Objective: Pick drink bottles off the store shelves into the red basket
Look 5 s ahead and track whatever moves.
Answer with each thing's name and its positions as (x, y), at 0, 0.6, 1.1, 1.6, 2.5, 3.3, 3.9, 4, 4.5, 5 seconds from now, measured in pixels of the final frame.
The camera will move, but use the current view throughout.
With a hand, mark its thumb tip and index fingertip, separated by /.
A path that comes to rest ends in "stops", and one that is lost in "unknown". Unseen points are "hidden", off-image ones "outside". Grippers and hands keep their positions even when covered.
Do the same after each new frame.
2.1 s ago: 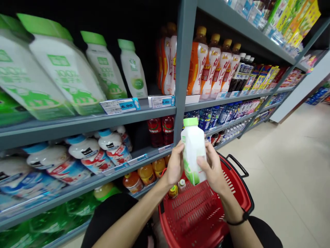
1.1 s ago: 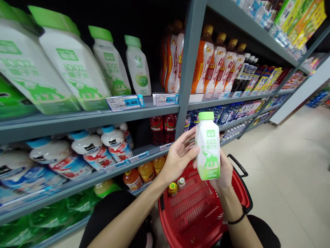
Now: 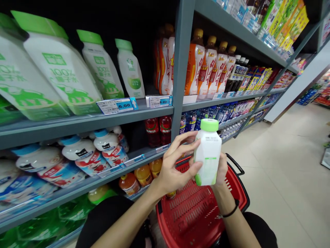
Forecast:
white coconut water bottle with green cap: (208, 153) (194, 146) (191, 167) (188, 177) (184, 182) (184, 182) (184, 182) (184, 182) hidden hidden
white bottle with pale green cap: (130, 70) (130, 70) (130, 70) (130, 70) (130, 70) (134, 75) (194, 109) (200, 134) (212, 150) (204, 142)
left hand: (200, 164)/(201, 142) (201, 158)/(189, 134) (193, 176)/(192, 163) (167, 173)/(166, 172) (172, 173)/(170, 170) (169, 174)/(170, 167) (180, 146)/(187, 150) (181, 137)/(191, 138) (212, 155)/(206, 134) (203, 146)/(198, 130)
right hand: (214, 147)/(195, 153) (199, 148)/(194, 147) (190, 164)/(193, 157) (190, 177)/(192, 173) (177, 174)/(179, 172) (117, 79)/(130, 75) (182, 118)/(189, 113) (198, 135)/(196, 133) (220, 150)/(208, 149) (203, 150)/(209, 129)

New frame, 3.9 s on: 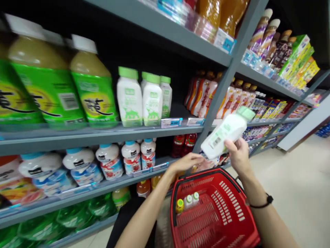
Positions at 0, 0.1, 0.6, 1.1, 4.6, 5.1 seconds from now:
white bottle with pale green cap: (227, 134) (227, 153) (238, 169) (230, 161) (206, 178) (205, 178)
left hand: (205, 161)/(209, 165) (210, 153)/(216, 155) (240, 173)/(232, 154) (231, 165)/(223, 150) unknown
right hand: (222, 140)/(222, 136) (229, 154)/(222, 152) (245, 171)/(232, 167) (228, 168)/(233, 151) (193, 194)/(208, 184) (195, 193)/(207, 184)

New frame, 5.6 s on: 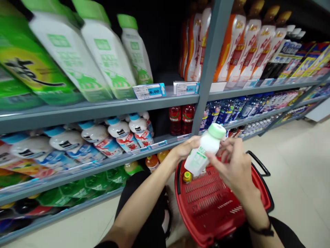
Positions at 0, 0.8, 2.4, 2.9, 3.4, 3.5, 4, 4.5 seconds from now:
white bottle with pale green cap: (205, 150) (216, 172) (207, 169) stops
white coconut water bottle with green cap: (136, 52) (136, 52) (136, 52) (143, 55) (155, 23) (173, 4) (220, 146) (222, 145)
left hand: (207, 143)/(213, 146) (193, 163)/(189, 161) (189, 162)/(189, 156) (187, 161)/(186, 154) (190, 162)/(189, 157) (190, 161)/(189, 158) (223, 142)/(226, 133) (233, 149)/(228, 138)
right hand: (206, 152)/(219, 145) (216, 169)/(219, 167) (138, 75)/(143, 71) (137, 62)/(142, 47) (143, 46)/(158, 18) (151, 46)/(172, 9) (212, 150)/(221, 133) (217, 152)/(225, 133)

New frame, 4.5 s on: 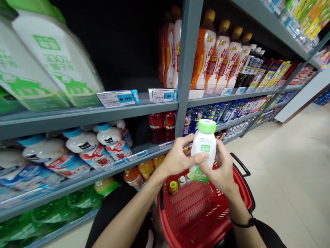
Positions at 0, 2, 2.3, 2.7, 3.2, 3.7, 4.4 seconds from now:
white coconut water bottle with green cap: (203, 152) hidden (201, 173) stops
white coconut water bottle with green cap: (57, 55) (57, 55) (57, 55) (57, 55) (61, 61) (96, 54) (212, 143)
left hand: (210, 157)/(207, 145) (183, 181)/(178, 174) (181, 178)/(176, 173) (182, 180)/(177, 171) (182, 180)/(179, 171) (183, 164)/(176, 167) (220, 173)/(214, 153)

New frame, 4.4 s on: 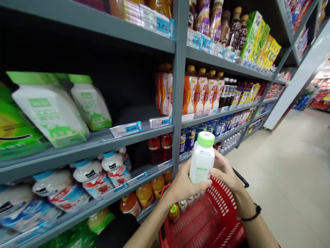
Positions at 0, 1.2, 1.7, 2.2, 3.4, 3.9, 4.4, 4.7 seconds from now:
white coconut water bottle with green cap: (202, 158) (206, 164) (204, 167) (200, 159) (216, 201) hidden hidden hidden
left hand: (212, 184)/(206, 167) (218, 188)/(206, 167) (225, 191)/(202, 169) (206, 183)/(203, 171) (172, 191)/(169, 194) (170, 200)/(164, 200) (172, 203)/(170, 197) (172, 199)/(170, 192)
right hand: (209, 171)/(198, 150) (219, 149)/(204, 144) (212, 152)/(200, 154) (213, 153)/(210, 140) (209, 195)/(211, 191) unknown

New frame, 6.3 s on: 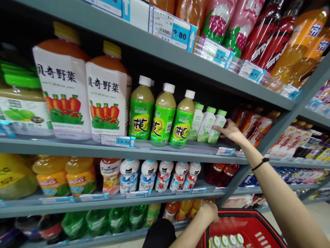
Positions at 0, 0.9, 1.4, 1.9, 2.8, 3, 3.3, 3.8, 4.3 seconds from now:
green-label juice bottle with white cap: (183, 119) (186, 120) (259, 143) (287, 204) (312, 229) (306, 221) (301, 222) (305, 222) (329, 237)
left hand: (215, 221)/(213, 211) (213, 221)/(214, 213) (226, 202)/(224, 209) (296, 225)/(277, 205) (321, 238)/(294, 220) (299, 221)/(287, 219) (296, 227)/(281, 213) (310, 234)/(289, 216) outside/(306, 228)
right hand: (212, 126)/(220, 124) (179, 117)/(195, 109) (244, 156)/(264, 137) (298, 205)/(291, 189) outside/(318, 199) outside/(329, 200) (310, 225)/outside (320, 228)/outside outside

